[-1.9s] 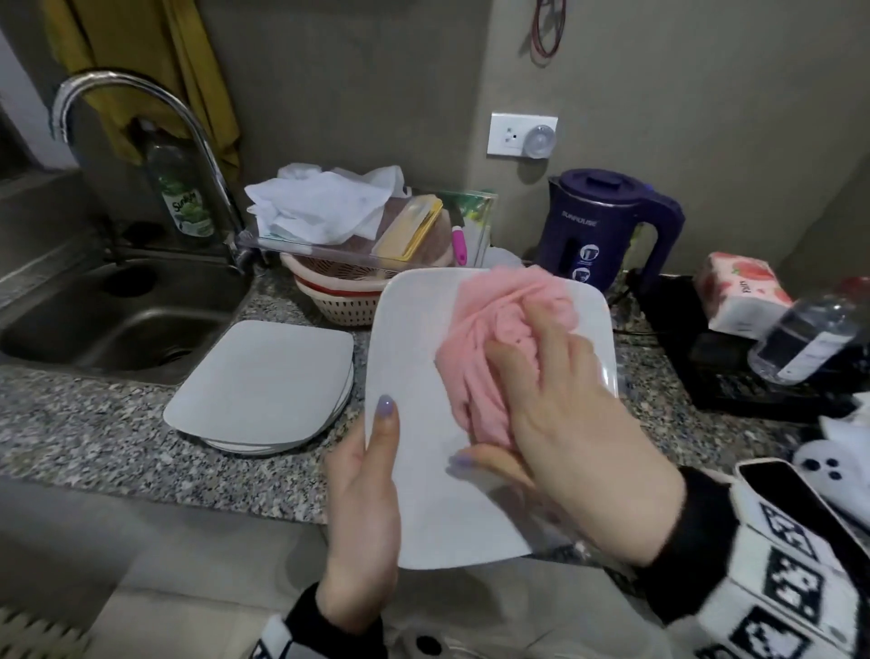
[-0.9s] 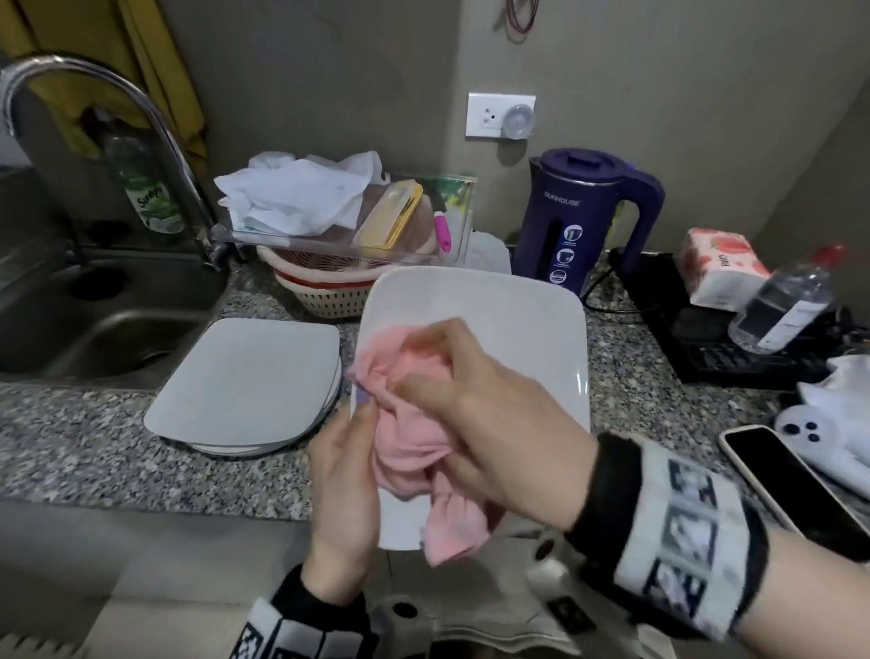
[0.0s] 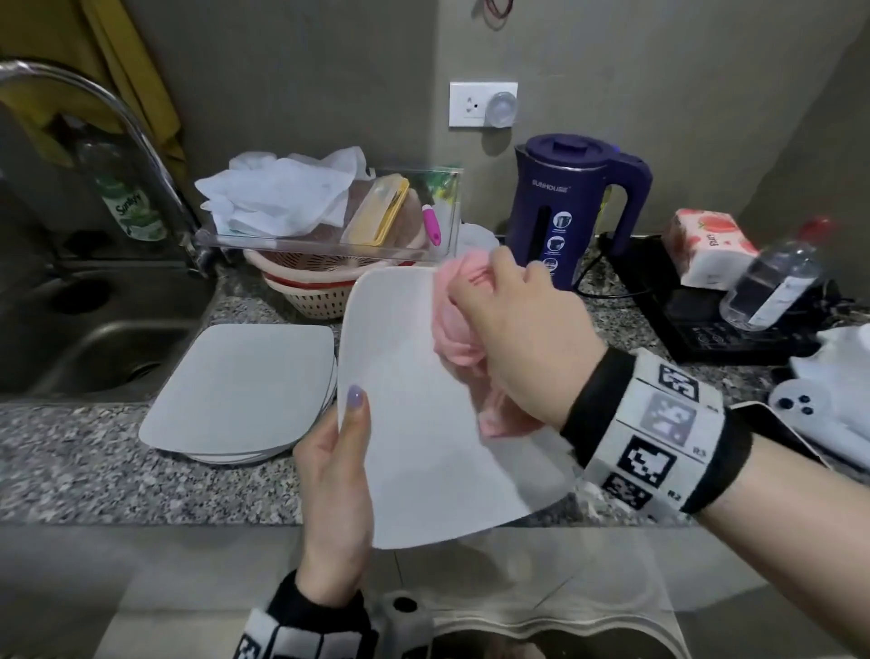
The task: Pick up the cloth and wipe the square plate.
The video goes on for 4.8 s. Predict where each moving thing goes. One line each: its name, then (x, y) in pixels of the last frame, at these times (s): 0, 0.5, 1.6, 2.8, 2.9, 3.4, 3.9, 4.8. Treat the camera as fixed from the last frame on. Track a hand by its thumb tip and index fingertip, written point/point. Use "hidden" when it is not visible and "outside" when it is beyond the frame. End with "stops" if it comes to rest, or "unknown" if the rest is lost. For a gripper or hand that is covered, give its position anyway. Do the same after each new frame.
pink cloth: (462, 326) (445, 320) (442, 372) (477, 364) (419, 387) (470, 451) (511, 353) (583, 306)
white square plate: (455, 405) (450, 398) (464, 403) (458, 390) (465, 390) (433, 382) (442, 383) (452, 344)
left hand: (363, 393)/(401, 379) (360, 375)/(365, 354) (377, 383)/(405, 371) (369, 380)/(395, 360) (371, 383)/(409, 377) (336, 377)/(362, 361) (345, 384)/(378, 360) (362, 334)/(374, 315)
right hand: (486, 338)/(454, 277) (438, 383)/(452, 313) (488, 449)/(432, 318) (478, 397)/(460, 317) (440, 433)/(411, 344) (513, 495)/(456, 439) (526, 407)/(499, 323) (567, 342)/(581, 266)

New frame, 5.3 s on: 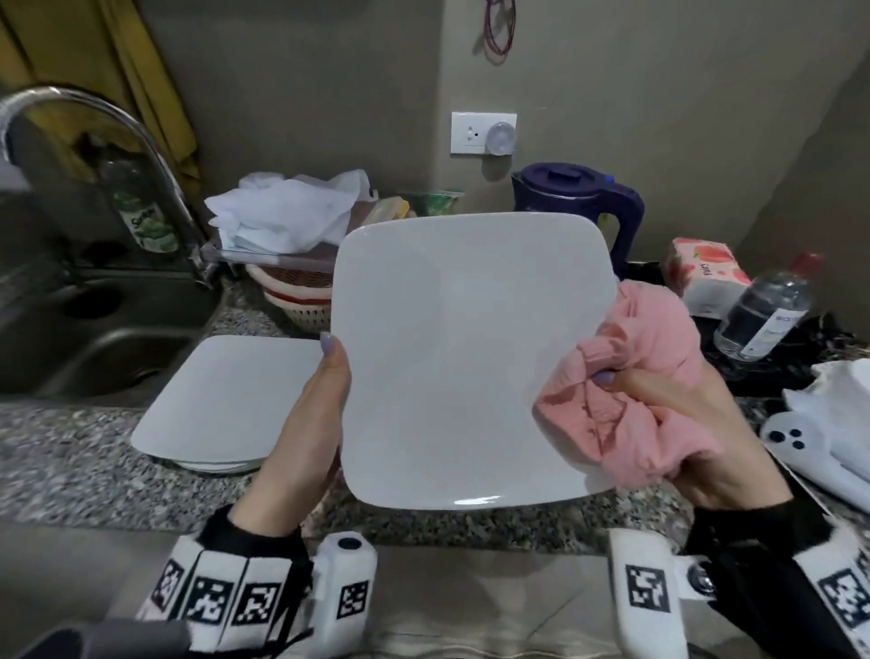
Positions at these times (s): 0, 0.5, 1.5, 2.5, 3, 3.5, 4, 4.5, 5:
pink cloth: (632, 380) (619, 377) (496, 378) (380, 513) (478, 315) (450, 364) (371, 466) (445, 474) (464, 403)
white square plate: (473, 360) (464, 387) (455, 417) (441, 388) (439, 407) (430, 360) (446, 351) (423, 361) (420, 379)
left hand: (337, 331)/(386, 319) (354, 369)/(371, 330) (374, 378)/(398, 389) (344, 372)/(372, 365) (350, 386)/(376, 368) (341, 341)/(378, 350) (359, 332)/(378, 353) (318, 339)/(343, 337) (337, 362)/(362, 354)
right hand: (618, 389)/(588, 360) (592, 403)/(621, 332) (504, 410)/(486, 343) (400, 587)/(367, 476) (495, 355)/(489, 270) (454, 405)/(454, 316) (377, 515)/(351, 420) (464, 500)/(421, 423) (472, 434)/(460, 348)

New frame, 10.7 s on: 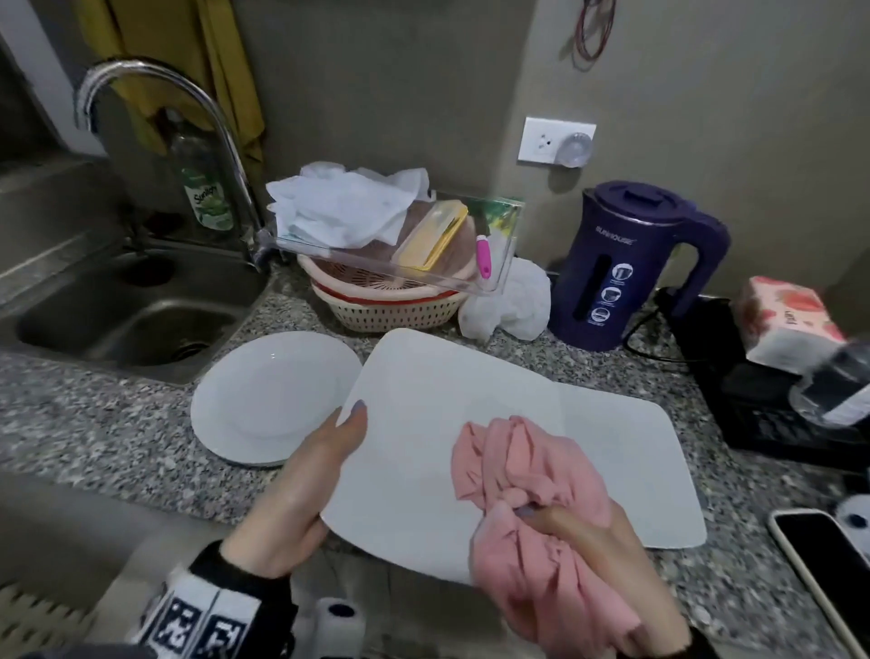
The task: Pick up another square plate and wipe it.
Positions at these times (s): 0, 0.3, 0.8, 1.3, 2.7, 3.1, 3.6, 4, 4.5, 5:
pink cloth: hidden (638, 473) (531, 518) (551, 501) (553, 355) (471, 394) (638, 403) (659, 385) (542, 480) (549, 481)
white square plate: hidden (449, 451) (496, 512) (519, 514) (513, 424) (526, 418) (514, 403) (529, 413) (483, 426) (488, 461)

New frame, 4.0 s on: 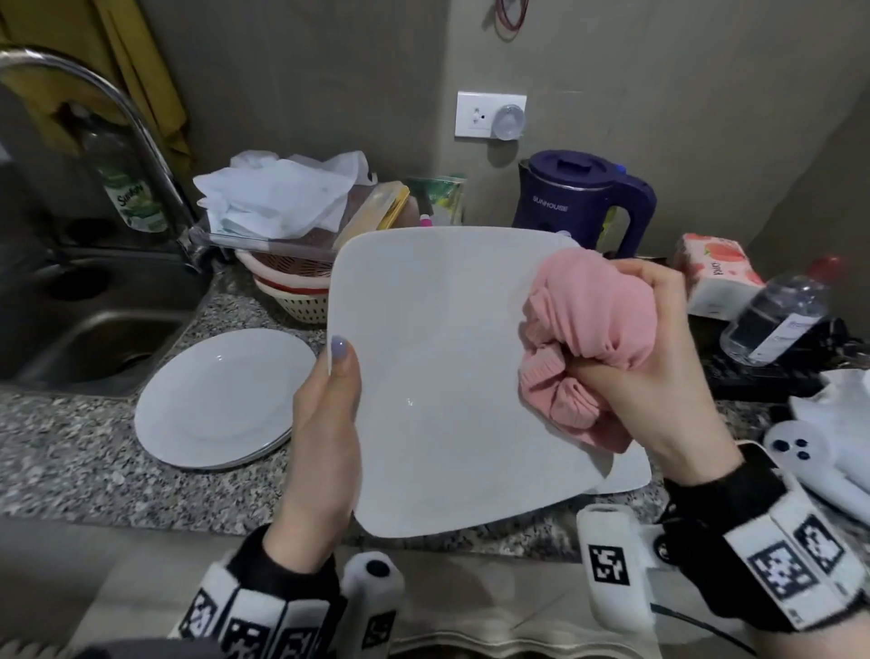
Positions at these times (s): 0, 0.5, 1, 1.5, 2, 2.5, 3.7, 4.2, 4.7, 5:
pink cloth: (582, 337) (479, 440) (489, 440) (405, 462) (503, 353) (399, 383) (450, 296) (343, 402) (357, 544) (505, 320)
white square plate: (462, 378) (424, 396) (432, 430) (472, 454) (438, 443) (420, 404) (408, 407) (424, 386) (400, 381) (401, 416)
left hand: (343, 336)/(376, 297) (326, 369)/(363, 345) (342, 383)/(378, 366) (381, 405)/(419, 418) (343, 399)/(390, 404) (329, 370)/(371, 368) (316, 368)/(357, 375) (320, 370)/(350, 382) (286, 350)/(326, 343) (273, 375)/(311, 344)
right hand: (562, 358)/(609, 267) (492, 497)/(448, 405) (465, 511)/(477, 380) (419, 521)/(368, 410) (504, 409)/(495, 334) (435, 432)/(410, 338) (459, 345)/(449, 254) (366, 473)/(343, 369) (433, 587)/(323, 520) (524, 370)/(500, 278)

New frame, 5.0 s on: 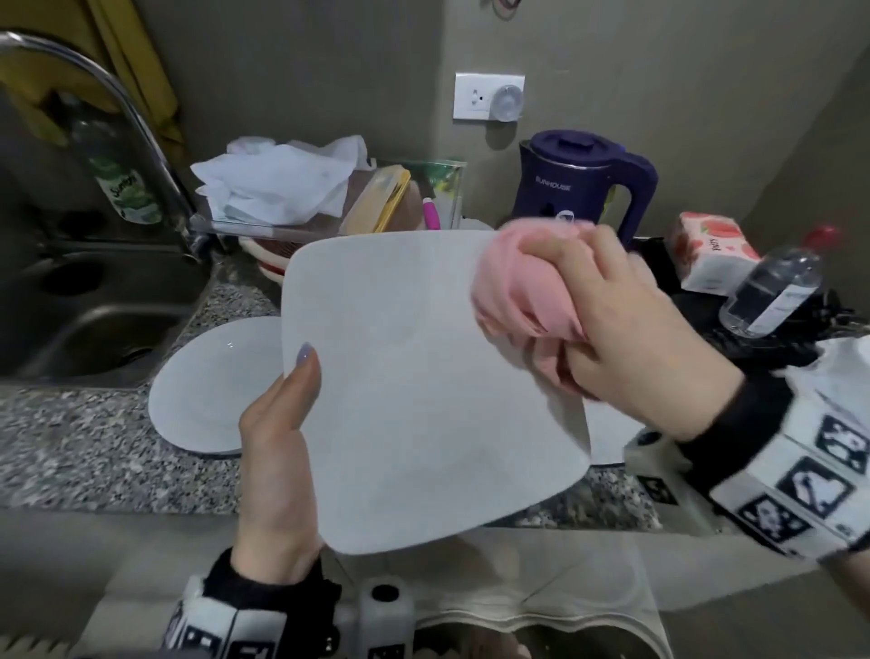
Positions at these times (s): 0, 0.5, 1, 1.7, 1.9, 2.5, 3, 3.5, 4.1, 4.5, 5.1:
pink cloth: (527, 292) (476, 419) (414, 493) (426, 454) (600, 370) (622, 406) (622, 340) (497, 346) (414, 456) (427, 453) (462, 445)
white square plate: (432, 387) (425, 391) (438, 384) (441, 392) (436, 384) (487, 397) (481, 401) (496, 421) (464, 381) (441, 373) (460, 361)
left hand: (310, 348)/(338, 321) (335, 354)/(360, 340) (324, 352)/(370, 349) (345, 368)/(372, 350) (329, 357)/(366, 335) (373, 329)/(399, 314) (373, 363)/(410, 340) (408, 366)/(445, 373) (357, 349)/(408, 355) (346, 339)/(386, 336) (351, 327)/(399, 319)
right hand: (546, 341)/(522, 251) (492, 449)/(463, 378) (404, 543)/(380, 504) (453, 524)/(399, 451) (579, 380)/(609, 300) (591, 400)/(599, 350) (604, 383)/(616, 276) (513, 384)/(494, 296) (435, 495)/(385, 434) (461, 486)/(414, 424) (487, 492)/(452, 413)

